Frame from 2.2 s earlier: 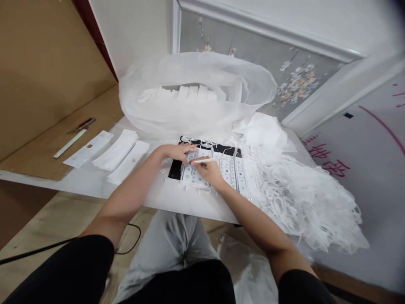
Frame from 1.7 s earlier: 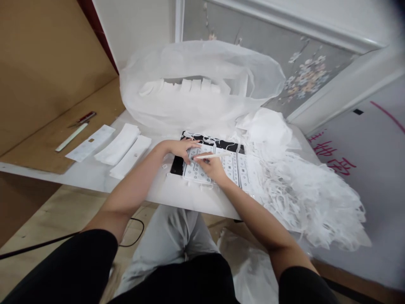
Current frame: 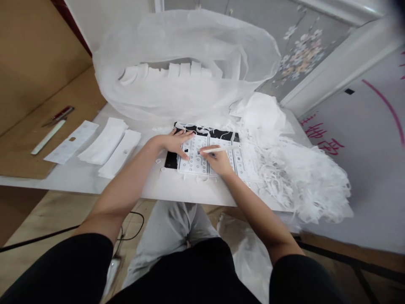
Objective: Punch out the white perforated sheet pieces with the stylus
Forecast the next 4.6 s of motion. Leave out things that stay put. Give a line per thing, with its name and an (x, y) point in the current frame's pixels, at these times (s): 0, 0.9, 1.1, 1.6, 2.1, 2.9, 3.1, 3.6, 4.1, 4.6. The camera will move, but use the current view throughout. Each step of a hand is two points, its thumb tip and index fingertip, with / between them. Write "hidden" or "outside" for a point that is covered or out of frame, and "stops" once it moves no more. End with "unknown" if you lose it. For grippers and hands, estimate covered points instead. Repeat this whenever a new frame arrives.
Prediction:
white stylus: (213, 150) (214, 149) (213, 150) (231, 143) (211, 158) (201, 154) (200, 155) (204, 160) (221, 150) (223, 158)
left hand: (189, 159)/(195, 133) (188, 159)/(195, 133) (189, 159)/(195, 133) (189, 160)/(196, 133) (184, 161)/(193, 134) (187, 146)/(193, 142) (186, 146)/(194, 142) (183, 157)/(195, 140) unknown
right hand: (201, 151)/(199, 152) (200, 150)/(199, 151) (200, 151)/(199, 151) (216, 143)/(211, 141) (189, 162)/(188, 162) (187, 157)/(187, 159) (187, 158)/(186, 159) (187, 161)/(184, 161) (202, 150)/(199, 150) (202, 162)/(200, 161)

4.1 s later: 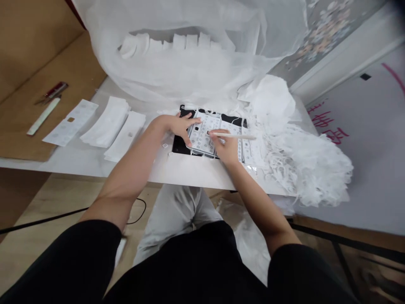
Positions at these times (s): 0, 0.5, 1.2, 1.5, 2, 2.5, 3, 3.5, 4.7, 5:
white stylus: (232, 135) (234, 143) (223, 157) (230, 150) (254, 152) (253, 154) (250, 155) (250, 159) (265, 163) (255, 175)
right hand: (211, 135)/(208, 134) (211, 147)/(209, 147) (210, 151)/(206, 151) (217, 143)/(213, 142) (231, 154)/(228, 154) (230, 155)/(226, 154) (229, 155)/(226, 154) (234, 152)/(228, 152) (243, 160)/(239, 159) (241, 161)/(237, 158)

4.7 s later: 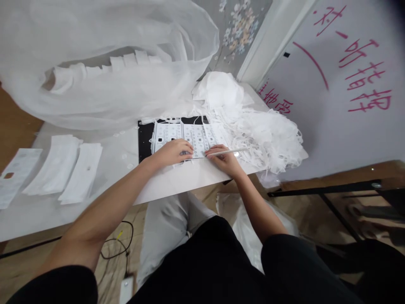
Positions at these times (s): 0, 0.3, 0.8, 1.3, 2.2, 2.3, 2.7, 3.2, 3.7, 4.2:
white stylus: (227, 151) (223, 164) (219, 150) (212, 148) (204, 162) (204, 164) (224, 138) (211, 137) (214, 146) (213, 156)
left hand: (193, 155)/(194, 156) (192, 158)/(193, 142) (192, 159)/(193, 144) (191, 159)/(193, 145) (190, 159)/(192, 144) (191, 159)/(193, 144) (190, 159)/(192, 144) (192, 155)/(195, 154) stops
right hand: (208, 155)/(205, 155) (208, 156)/(204, 155) (200, 150)/(197, 150) (194, 154)/(192, 154) (194, 160)/(188, 158) (195, 160)/(189, 158) (201, 141)/(199, 144) (196, 141)/(195, 144) (194, 153)/(193, 154) (194, 157)/(190, 158)

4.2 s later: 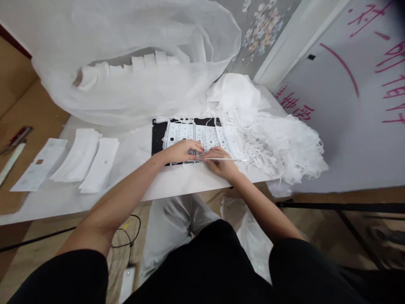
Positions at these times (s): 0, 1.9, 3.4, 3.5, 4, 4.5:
white stylus: (225, 160) (212, 135) (224, 139) (220, 143) (254, 131) (236, 162)
right hand: (205, 159)/(201, 159) (202, 140)/(199, 141) (212, 141)/(211, 142) (213, 141)/(210, 143) (235, 127)/(232, 128) (213, 159)/(211, 159)

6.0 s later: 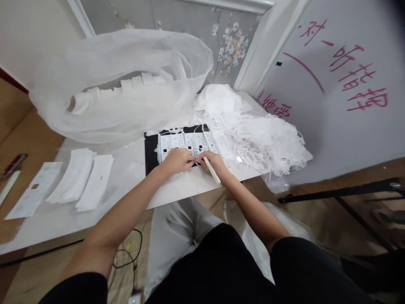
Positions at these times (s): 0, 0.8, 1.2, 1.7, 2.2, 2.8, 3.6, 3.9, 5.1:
white stylus: (212, 170) (212, 169) (212, 169) (212, 169) (211, 169) (211, 168) (210, 170) (215, 168) (214, 155)

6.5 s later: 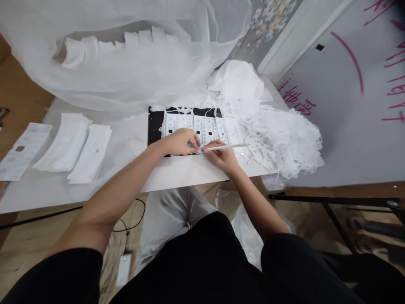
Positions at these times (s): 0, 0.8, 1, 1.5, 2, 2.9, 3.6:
white stylus: (225, 147) (217, 162) (217, 162) (248, 123) (212, 108) (210, 112) hidden
white perforated patterned sheet: (194, 132) (194, 132) (194, 132) (194, 132) (195, 140) (194, 144) (194, 144)
right hand: (205, 150)/(202, 149) (205, 154)/(199, 151) (206, 153)/(198, 152) (224, 120)/(220, 121) (199, 114)/(198, 117) (199, 117)/(197, 118) unknown

